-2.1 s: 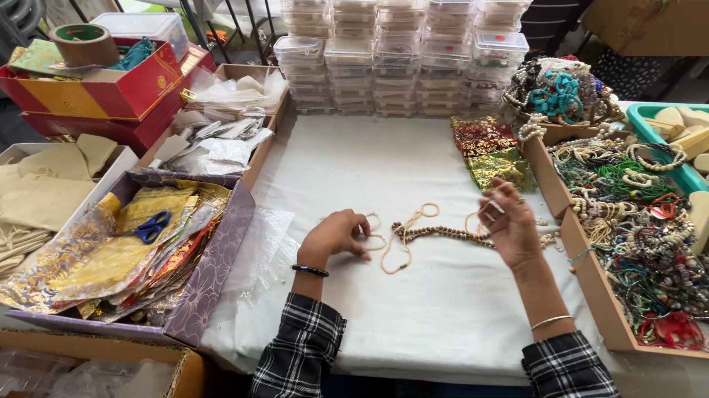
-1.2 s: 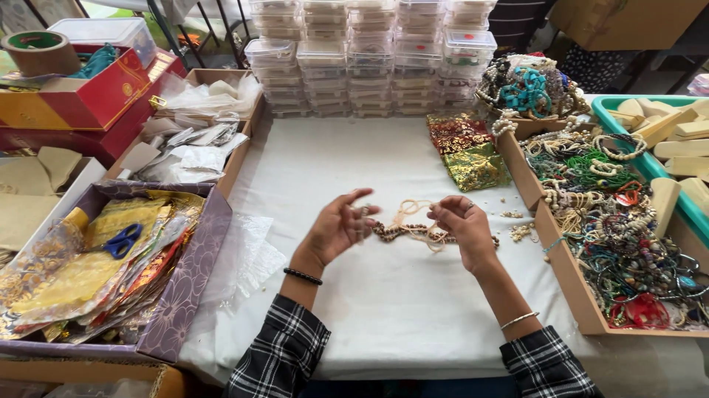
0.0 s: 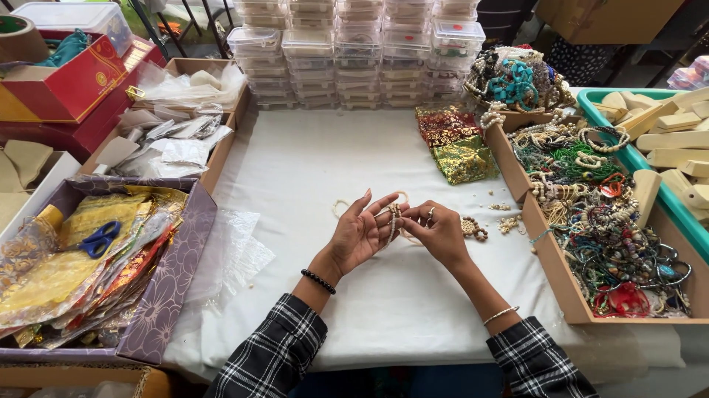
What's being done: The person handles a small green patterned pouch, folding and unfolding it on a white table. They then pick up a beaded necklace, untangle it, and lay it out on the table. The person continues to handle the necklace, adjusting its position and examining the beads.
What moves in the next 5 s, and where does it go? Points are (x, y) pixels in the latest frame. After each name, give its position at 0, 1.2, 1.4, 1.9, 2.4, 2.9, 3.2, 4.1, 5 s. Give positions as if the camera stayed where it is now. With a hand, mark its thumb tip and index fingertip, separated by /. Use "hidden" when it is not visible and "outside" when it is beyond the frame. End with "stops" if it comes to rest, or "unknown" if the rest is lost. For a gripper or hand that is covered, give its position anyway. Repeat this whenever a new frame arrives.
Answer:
cream multi-strand bead necklace: (393, 219) (394, 221) (394, 220) (382, 203) (372, 189) (329, 149) (340, 178) (338, 187) (338, 187)
brown bead necklace with gold pendant: (470, 228) (470, 228) (470, 228) (470, 228) (470, 228) (470, 228) (470, 228) (408, 221) (397, 249)
left hand: (368, 190)/(400, 195) (373, 192)/(403, 192) (381, 197)/(412, 203) (342, 157)/(392, 166) (364, 94)/(388, 120) (349, 181)/(331, 180) (349, 228)/(334, 226) (389, 203)/(388, 199) (335, 183)/(408, 187)
right hand: (400, 221)/(404, 215) (400, 224)/(404, 221) (402, 222)/(403, 219) (432, 200)/(429, 192) (449, 190)/(441, 186) (436, 192)/(429, 189) (433, 197)/(428, 192) (420, 226)/(421, 221) (409, 245)/(400, 238)

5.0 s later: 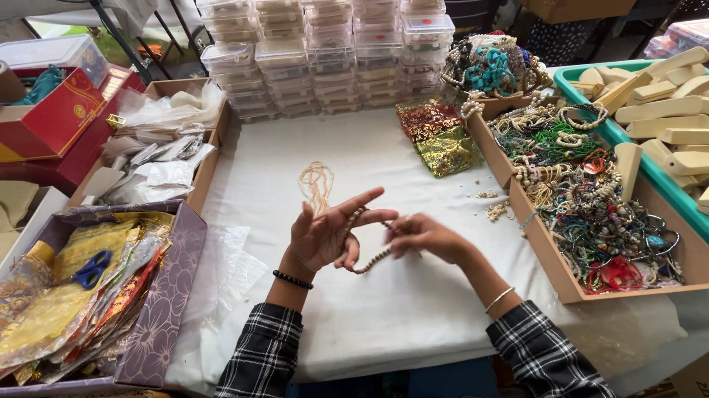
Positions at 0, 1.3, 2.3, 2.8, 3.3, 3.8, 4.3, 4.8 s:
brown bead necklace with gold pendant: (377, 254) (405, 244) (394, 260) (397, 253) (402, 255) (403, 255) (399, 250) (394, 250)
left hand: (303, 197)/(381, 192) (374, 249)/(381, 242) (380, 222)/(386, 225) (384, 218)/(386, 221) (379, 217)/(378, 226) (378, 215)/(376, 223) (381, 224)/(373, 225) (379, 221)/(375, 227)
right hand: (392, 247)/(383, 241) (434, 185)/(430, 184) (395, 224)/(393, 216) (389, 228)/(390, 220) (385, 223)/(387, 219) (384, 223)/(388, 219) (386, 231)/(380, 225) (384, 230)/(386, 227)

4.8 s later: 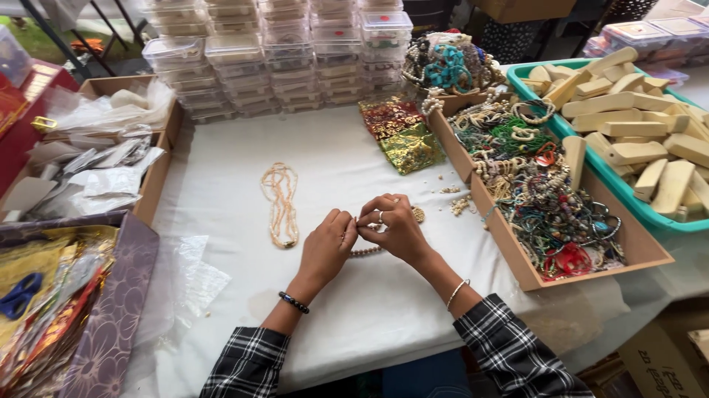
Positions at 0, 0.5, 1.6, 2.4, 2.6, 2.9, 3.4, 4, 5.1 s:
cream multi-strand bead necklace: (281, 203) (281, 203) (281, 203) (281, 203) (281, 203) (281, 203) (281, 203) (274, 193) (255, 190)
brown bead necklace with gold pendant: (369, 251) (363, 250) (364, 252) (363, 252) (371, 252) (370, 214) (335, 245) (334, 250) (328, 222)
left hand: (353, 222)/(349, 228) (352, 214)/(355, 232) (354, 216)/(352, 235) (348, 210)/(344, 233) (347, 209)/(352, 219) (229, 182)/(238, 180) (150, 201)/(157, 201) (254, 212)/(246, 202) (264, 221)/(273, 195)
right hand: (358, 231)/(360, 228) (353, 235)/(369, 231) (356, 230)/(364, 225) (356, 229)/(365, 221) (368, 214)/(369, 212) (491, 164)/(484, 163) (491, 166)/(479, 169) (432, 177)/(427, 182) (402, 217)/(399, 207)

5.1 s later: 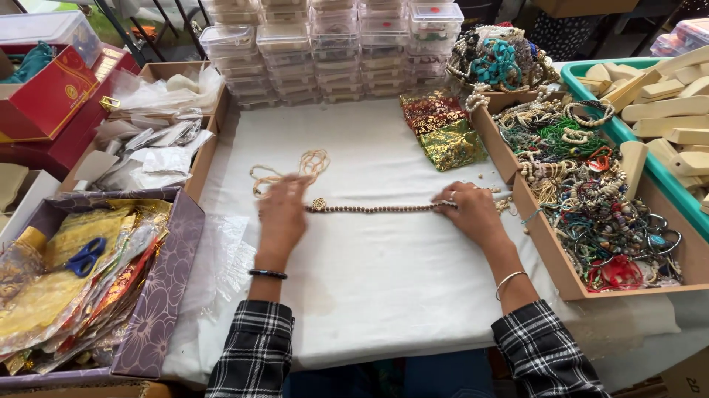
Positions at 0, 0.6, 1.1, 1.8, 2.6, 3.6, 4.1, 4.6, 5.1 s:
brown bead necklace with gold pendant: (360, 209) (365, 200) (381, 214) (404, 209) (412, 209) (382, 211) (367, 214) (340, 214) (326, 207)
left hand: (298, 204)/(308, 178) (321, 203)/(314, 199) (381, 227)/(378, 221) (375, 225)/(374, 219) (371, 223)/(367, 219) (315, 203)/(313, 201) (301, 204)/(301, 204) (251, 204)/(242, 197) (293, 203)/(290, 198)
right hand: (435, 209)/(433, 199) (443, 202)/(441, 197) (415, 218)/(414, 216) (458, 195)/(455, 193) (429, 212)/(428, 197) (391, 218)/(392, 215) (388, 223)/(385, 216) (392, 222)/(389, 216) (395, 221)/(394, 214)

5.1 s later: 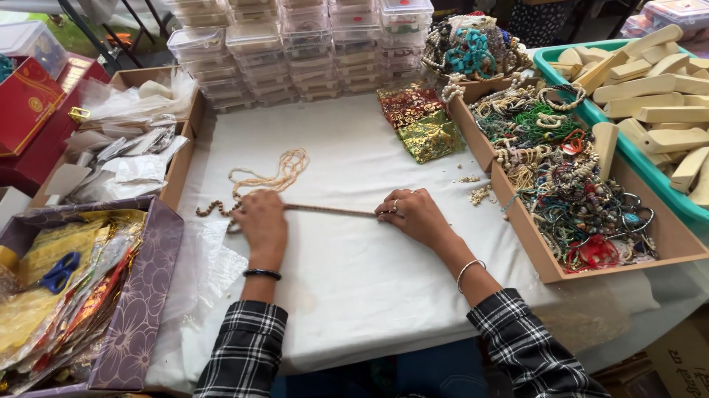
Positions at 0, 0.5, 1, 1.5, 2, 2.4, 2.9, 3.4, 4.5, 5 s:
brown bead necklace with gold pendant: (310, 209) (278, 208) (268, 207) (338, 210) (339, 210) (336, 210) (312, 214) (297, 218) (295, 216) (367, 217)
left hand: (278, 208)/(275, 202) (354, 217)/(354, 213) (334, 214)/(330, 209) (331, 214)/(329, 210) (333, 214)/(328, 210) (331, 214)/(325, 209) (398, 248)/(399, 245) (362, 216)/(355, 202) (367, 227)/(366, 222) (364, 223)/(362, 217)
right hand: (379, 218)/(378, 212) (379, 219)/(378, 212) (385, 214)/(382, 210) (421, 198)/(418, 197) (402, 208)/(402, 203) (407, 205)/(408, 202) (405, 205)/(407, 203) (401, 208)/(402, 204) (386, 219)/(382, 216) (399, 210)/(396, 197)

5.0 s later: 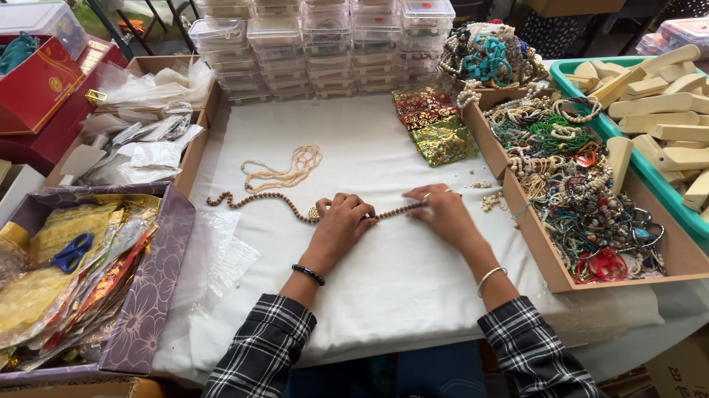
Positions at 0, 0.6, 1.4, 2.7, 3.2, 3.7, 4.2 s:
brown bead necklace with gold pendant: (377, 217) (377, 215) (387, 211) (389, 202) (393, 194) (389, 158) (397, 192)
left hand: (374, 223)/(371, 216) (370, 223)/(366, 217) (367, 219)/(364, 216) (290, 206)/(282, 200) (280, 166)/(284, 169) (277, 169)/(276, 147) (258, 175)/(258, 154)
right hand: (409, 212)/(407, 199) (406, 212)/(406, 201) (405, 215)/(401, 203) (452, 196)/(448, 190) (483, 160)/(480, 160) (483, 165)/(489, 136) (515, 160)/(504, 145)

